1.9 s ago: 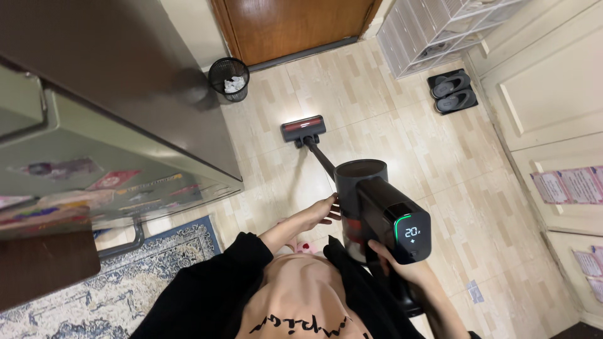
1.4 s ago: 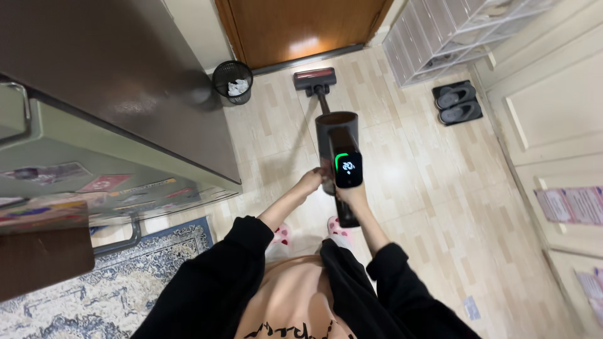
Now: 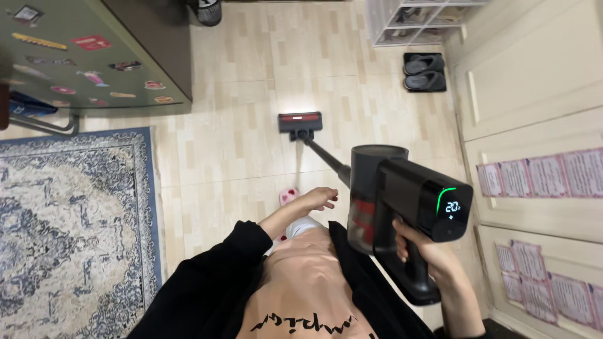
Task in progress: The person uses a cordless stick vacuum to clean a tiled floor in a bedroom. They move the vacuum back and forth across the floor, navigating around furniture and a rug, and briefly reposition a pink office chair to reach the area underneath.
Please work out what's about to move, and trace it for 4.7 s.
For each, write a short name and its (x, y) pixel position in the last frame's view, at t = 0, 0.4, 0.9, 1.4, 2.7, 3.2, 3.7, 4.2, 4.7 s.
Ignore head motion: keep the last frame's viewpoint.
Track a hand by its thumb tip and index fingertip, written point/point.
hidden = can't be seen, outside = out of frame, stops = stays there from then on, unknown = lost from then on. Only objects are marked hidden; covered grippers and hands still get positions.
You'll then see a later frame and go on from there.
black cordless stick vacuum: (382, 186) (382, 175) (372, 99) (375, 83) (394, 97) (398, 77) (393, 86) (405, 101) (394, 128)
left hand: (335, 191)/(336, 194) (348, 170)/(355, 178) (336, 151)/(338, 151) (337, 142)/(337, 142) (372, 128)/(365, 133) (369, 105)/(358, 86) (365, 111)/(352, 94) (371, 158)/(347, 138) (362, 144)/(356, 134)
right hand: (394, 223)/(396, 225) (385, 206)/(388, 214) (363, 129)/(370, 139) (366, 112)/(374, 119) (389, 119)/(392, 126) (396, 92)/(396, 98) (393, 99)/(394, 103) (398, 131)/(400, 141) (388, 139)/(387, 147)

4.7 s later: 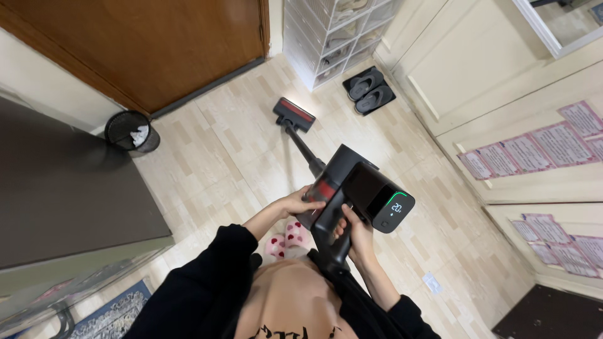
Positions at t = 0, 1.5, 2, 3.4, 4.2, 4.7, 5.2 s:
black cordless stick vacuum: (346, 182) (325, 142) (335, 139) (302, 137) (315, 138) (353, 129) (348, 108)
left hand: (323, 205)/(313, 188) (311, 130)/(312, 147) (317, 130)/(319, 145) (299, 128)/(299, 137) (322, 125)/(320, 138) (352, 109)/(345, 127) (334, 104)/(326, 104)
right hand: (344, 205)/(346, 212) (307, 145)/(306, 152) (313, 154)/(314, 159) (276, 151)/(275, 165) (288, 131)/(283, 134) (333, 152)/(358, 143) (333, 126)/(348, 107)

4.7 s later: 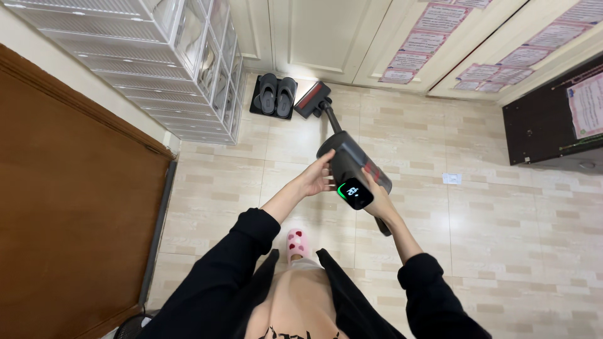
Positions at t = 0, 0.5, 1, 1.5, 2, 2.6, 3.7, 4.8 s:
black cordless stick vacuum: (349, 162) (323, 150) (312, 154) (307, 182) (334, 131) (327, 179) (389, 133) (401, 224)
left hand: (332, 153)/(337, 164) (308, 160)/(298, 162) (301, 166)/(305, 174) (291, 183)/(304, 194) (321, 160)/(324, 170) (326, 261)/(320, 221) (393, 195)/(385, 181) (372, 284)/(374, 249)
right hand: (357, 197)/(364, 167) (334, 181)/(324, 151) (323, 186)/(317, 155) (284, 216)/(289, 220) (319, 155)/(322, 163) (311, 210)/(314, 213) (377, 173)/(379, 172) (391, 239)/(387, 250)

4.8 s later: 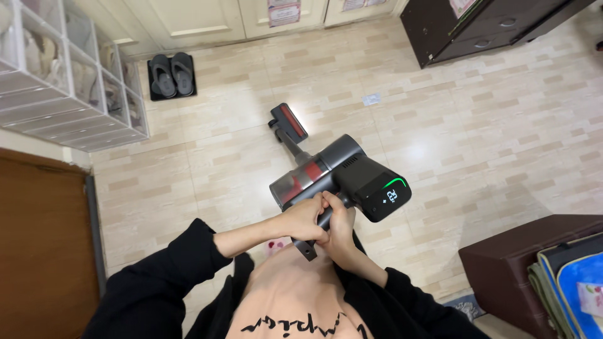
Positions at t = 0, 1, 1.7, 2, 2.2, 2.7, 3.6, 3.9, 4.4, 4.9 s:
black cordless stick vacuum: (334, 174) (387, 75) (397, 114) (399, 170) (400, 164) (419, 124) (443, 73) (473, 116) (455, 144) (478, 92)
left hand: (324, 241)/(321, 207) (409, 134)/(392, 116) (415, 183)/(398, 159) (391, 234)/(382, 203) (395, 225)/(388, 195) (412, 186)/(403, 164) (461, 130)/(441, 114) (475, 162)/(465, 158) (466, 205)/(442, 188) (508, 141)/(477, 119)
right hand: (327, 192)/(327, 203) (385, 113)/(390, 117) (395, 146)/(402, 153) (395, 188)/(399, 199) (397, 183)/(399, 192) (406, 153)/(406, 161) (436, 107)/(441, 111) (459, 146)/(458, 153) (445, 179)/(442, 182) (470, 128)/(470, 134)

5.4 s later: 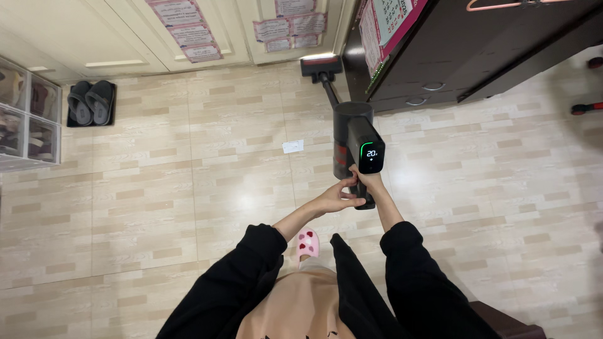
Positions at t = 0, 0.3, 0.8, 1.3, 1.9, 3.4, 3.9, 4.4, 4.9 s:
black cordless stick vacuum: (354, 132) (342, 141) (356, 165) (370, 166) (321, 168) (194, 191) (176, 171) (16, 248) outside
left hand: (363, 202)/(353, 179) (331, 196)/(314, 177) (327, 195)/(327, 190) (346, 190)/(340, 184) (295, 208)/(300, 200) (130, 231)/(165, 206) (111, 199)/(140, 181) outside/(50, 221) outside/(24, 213)
right hand: (352, 168)/(356, 172) (330, 179)/(335, 183) (346, 180)/(352, 184) (366, 179)/(367, 185) (305, 196)/(303, 203) (168, 202)/(170, 206) (152, 175)/(150, 184) outside outside

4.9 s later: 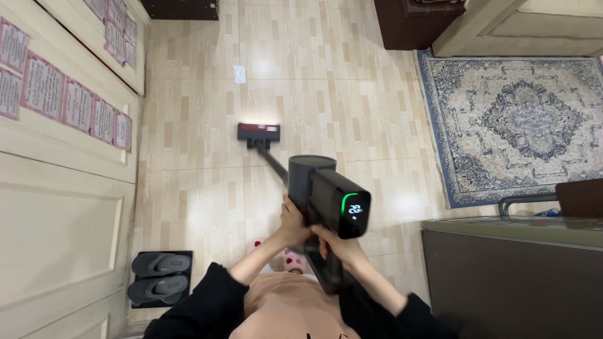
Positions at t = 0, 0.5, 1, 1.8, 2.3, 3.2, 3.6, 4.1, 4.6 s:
black cordless stick vacuum: (317, 186) (290, 100) (308, 154) (342, 232) (325, 110) (388, 300) (383, 265) (391, 154) (410, 163)
left hand: (318, 227)/(282, 196) (288, 203)/(282, 191) (297, 212)/(285, 197) (320, 264)/(320, 233) (304, 219)/(298, 207) (351, 274)/(354, 277) (350, 240)/(353, 244) (367, 216)/(366, 213) (379, 208)/(378, 205)
right hand: (316, 227)/(316, 232) (284, 126)/(290, 134) (310, 186)/(316, 194) (335, 271)/(336, 286) (316, 136)/(321, 146) outside (374, 308)/(376, 319) (378, 178)/(383, 190) (403, 193)/(409, 203)

